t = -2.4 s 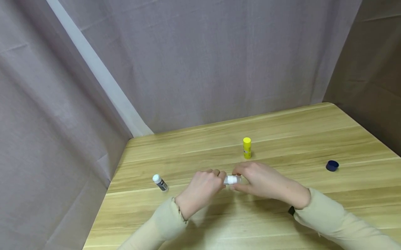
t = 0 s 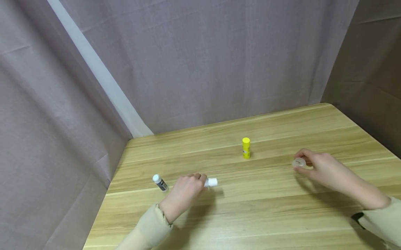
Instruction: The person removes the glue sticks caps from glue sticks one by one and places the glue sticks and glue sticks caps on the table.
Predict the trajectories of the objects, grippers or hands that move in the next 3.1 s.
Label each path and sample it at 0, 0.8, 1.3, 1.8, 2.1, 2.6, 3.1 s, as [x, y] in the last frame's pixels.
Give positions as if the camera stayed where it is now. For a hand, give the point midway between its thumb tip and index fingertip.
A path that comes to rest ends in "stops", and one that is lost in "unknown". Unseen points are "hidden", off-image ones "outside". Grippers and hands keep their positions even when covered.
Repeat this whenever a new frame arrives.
white glue stick: [207, 183] [207, 185] [206, 186] [207, 186] [202, 184] [179, 177] hidden
translucent glue stick cap: [298, 163] [314, 169] [319, 174] [320, 174] [320, 174] [320, 174] hidden
left hand: [211, 185] [211, 187] [211, 188] [211, 189] [211, 187] [193, 175] unknown
right hand: [299, 163] [314, 170] [324, 175] stops

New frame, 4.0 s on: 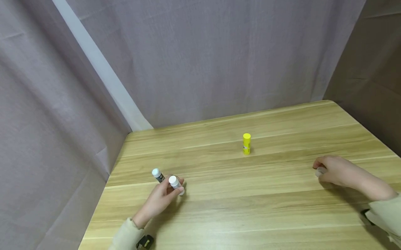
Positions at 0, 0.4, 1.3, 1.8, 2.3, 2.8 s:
white glue stick: [177, 186] [178, 189] [175, 191] [162, 194] [142, 198] hidden
left hand: [189, 185] [190, 188] [187, 191] [176, 195] [158, 197] unknown

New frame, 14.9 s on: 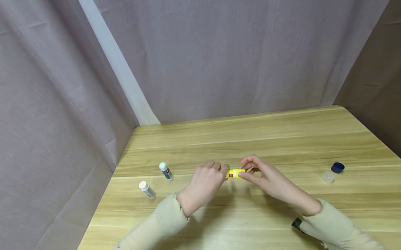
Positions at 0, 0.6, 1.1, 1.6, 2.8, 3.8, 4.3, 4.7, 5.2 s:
yellow glue stick: [229, 174] [228, 173] [229, 175] [229, 175] [229, 177] [220, 175] [218, 176] stops
yellow glue stick cap: [241, 172] [240, 172] [241, 174] [242, 174] [244, 176] [267, 169] [280, 169] stops
left hand: [230, 172] [232, 172] [231, 173] [232, 174] [230, 174] [223, 176] [220, 176] stops
right hand: [245, 170] [245, 168] [245, 176] [246, 173] [247, 179] [271, 170] [283, 169] [283, 172] [282, 169]

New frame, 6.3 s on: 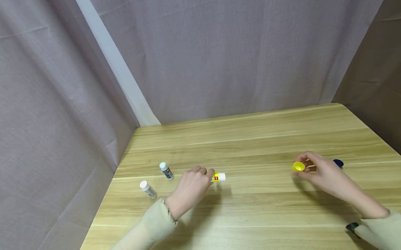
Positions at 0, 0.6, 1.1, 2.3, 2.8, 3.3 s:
yellow glue stick: [214, 178] [214, 177] [214, 177] [198, 180] [188, 184] hidden
yellow glue stick cap: [298, 167] [316, 181] [326, 186] [325, 188] [325, 187] hidden
left hand: [216, 177] [215, 177] [215, 177] [207, 182] [201, 184] unknown
right hand: [300, 168] [318, 182] [328, 187] [324, 189] [323, 188] unknown

